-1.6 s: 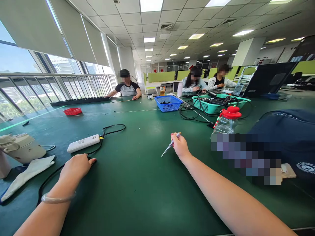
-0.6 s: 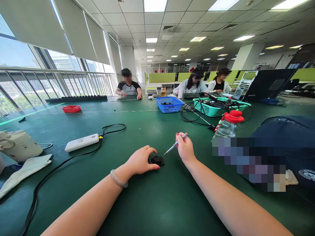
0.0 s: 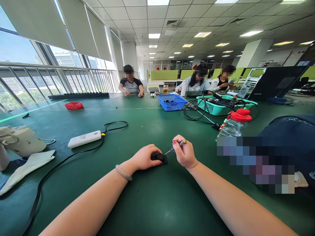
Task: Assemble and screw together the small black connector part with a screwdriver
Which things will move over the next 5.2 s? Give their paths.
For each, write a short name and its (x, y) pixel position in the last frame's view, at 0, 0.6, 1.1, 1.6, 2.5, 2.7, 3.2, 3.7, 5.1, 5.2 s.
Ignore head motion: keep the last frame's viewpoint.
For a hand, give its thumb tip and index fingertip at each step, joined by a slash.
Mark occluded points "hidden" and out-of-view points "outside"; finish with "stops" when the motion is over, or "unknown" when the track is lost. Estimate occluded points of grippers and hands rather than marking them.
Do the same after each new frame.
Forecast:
small screwdriver with translucent handle: (175, 147) (175, 145) (173, 144) (174, 143) (173, 143) (173, 144) (173, 144) (175, 146) (167, 143) (167, 143)
left hand: (161, 163)/(162, 156) (161, 163)/(162, 155) (161, 163)/(162, 156) (160, 164)/(161, 155) (161, 163)/(162, 156) (161, 163)/(162, 155) (161, 163)/(163, 156) (161, 160)/(163, 154) (159, 159)/(162, 149) (159, 159)/(163, 149)
right hand: (173, 141)/(174, 148) (174, 138)/(175, 145) (173, 134)/(176, 140) (171, 136)/(174, 142) (170, 136)/(174, 141) (171, 136)/(174, 141) (173, 138)/(176, 141) (172, 136)/(176, 143) (167, 144)/(163, 136) (167, 144)/(162, 137)

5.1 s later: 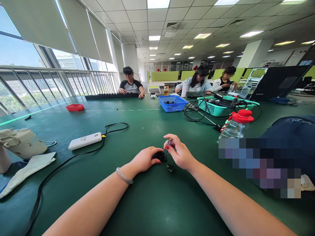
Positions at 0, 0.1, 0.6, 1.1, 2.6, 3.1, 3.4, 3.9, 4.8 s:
small screwdriver with translucent handle: (168, 146) (167, 145) (161, 151) (166, 144) (178, 151) stops
black connector housing: (159, 156) (159, 156) (158, 157) (159, 155) (145, 160) (146, 160) (146, 160) (138, 161) hidden
small black connector insert with metal contacts: (170, 168) (170, 168) (170, 168) (170, 168) (170, 168) (170, 168) (170, 166) (161, 163) hidden
left hand: (160, 161)/(163, 151) (160, 162)/(163, 151) (161, 161)/(160, 158) (161, 161)/(163, 153) (177, 174)/(171, 153) (175, 172)/(171, 157) (172, 169)/(171, 162) (160, 164)/(160, 160) (99, 144)/(97, 147)
right hand: (167, 146)/(164, 138) (167, 146)/(163, 139) (160, 153)/(157, 148) (166, 146)/(163, 139) (175, 138)/(173, 136) stops

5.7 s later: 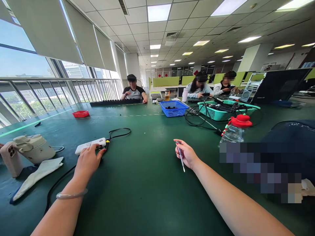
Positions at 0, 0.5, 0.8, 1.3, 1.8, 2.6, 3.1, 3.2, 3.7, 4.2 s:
black connector housing: (99, 149) (93, 151) (93, 153) (92, 153) hidden hidden hidden hidden hidden hidden
left hand: (103, 149)/(99, 146) (96, 151)/(97, 145) (91, 153)/(97, 149) (94, 151)/(95, 148) (94, 148)/(94, 152) unknown

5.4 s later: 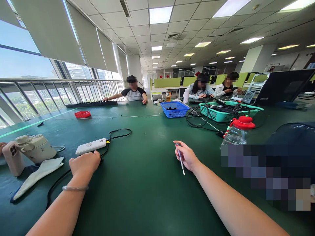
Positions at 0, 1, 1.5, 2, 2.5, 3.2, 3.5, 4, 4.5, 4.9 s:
small screwdriver with translucent handle: (181, 160) (181, 160) (180, 160) (181, 160) (181, 161) (180, 159) (181, 160) (177, 157) (176, 155) (175, 146)
black connector housing: hidden hidden (86, 172) (84, 156) (100, 156) (100, 158) (100, 162) (155, 161) (159, 162) (160, 162)
left hand: (98, 154)/(93, 164) (101, 155)/(94, 165) (86, 176)/(85, 167) (88, 156)/(82, 155) (101, 157)/(99, 152) (99, 161)/(100, 155) (100, 163)/(101, 159) (156, 165)/(157, 159) (162, 167)/(163, 156) (162, 168)/(164, 156)
right hand: (175, 145)/(174, 143) (175, 145)/(174, 143) (174, 145)/(174, 143) (175, 145)/(174, 143) (175, 145)/(174, 143) (175, 145)/(174, 143) (175, 145)/(174, 143) (171, 144)/(173, 143) (175, 143)/(177, 142) (173, 145)/(180, 135)

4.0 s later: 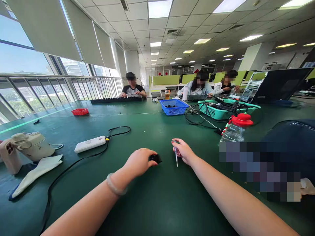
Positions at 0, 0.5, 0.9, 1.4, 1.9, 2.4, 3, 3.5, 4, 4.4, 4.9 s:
small screwdriver with translucent handle: (176, 154) (175, 152) (174, 143) (168, 147) (169, 145) (171, 143) (173, 145) (172, 148) (175, 144) (171, 146) (174, 145)
left hand: (155, 162)/(156, 156) (161, 164)/(163, 153) (161, 164)/(163, 153) (161, 165)/(162, 156) stops
right hand: (170, 141)/(172, 140) (174, 140)/(176, 139) (172, 142)/(179, 132) (170, 149)/(170, 138) (168, 146)/(171, 135) (170, 143)/(174, 132) (172, 141)/(178, 135) (171, 144)/(177, 139) (174, 142)/(180, 133) (171, 146)/(173, 134) (173, 141)/(178, 133)

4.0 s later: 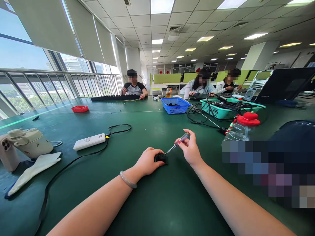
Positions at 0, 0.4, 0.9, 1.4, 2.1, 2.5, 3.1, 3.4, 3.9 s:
small screwdriver with translucent handle: (177, 143) (174, 144) (176, 144) (171, 144) (174, 146) (174, 146) (173, 148) (175, 144) (169, 148)
small black connector insert with metal contacts: hidden hidden hidden hidden hidden hidden (164, 164) (172, 173) (172, 173)
right hand: (177, 140)/(183, 131) (174, 145)/(176, 133) (176, 140)/(180, 131) (172, 144)/(172, 132) (173, 143)/(179, 135) (174, 143)/(180, 137) (172, 144)/(177, 134) (172, 146)/(175, 133) (170, 149)/(172, 140)

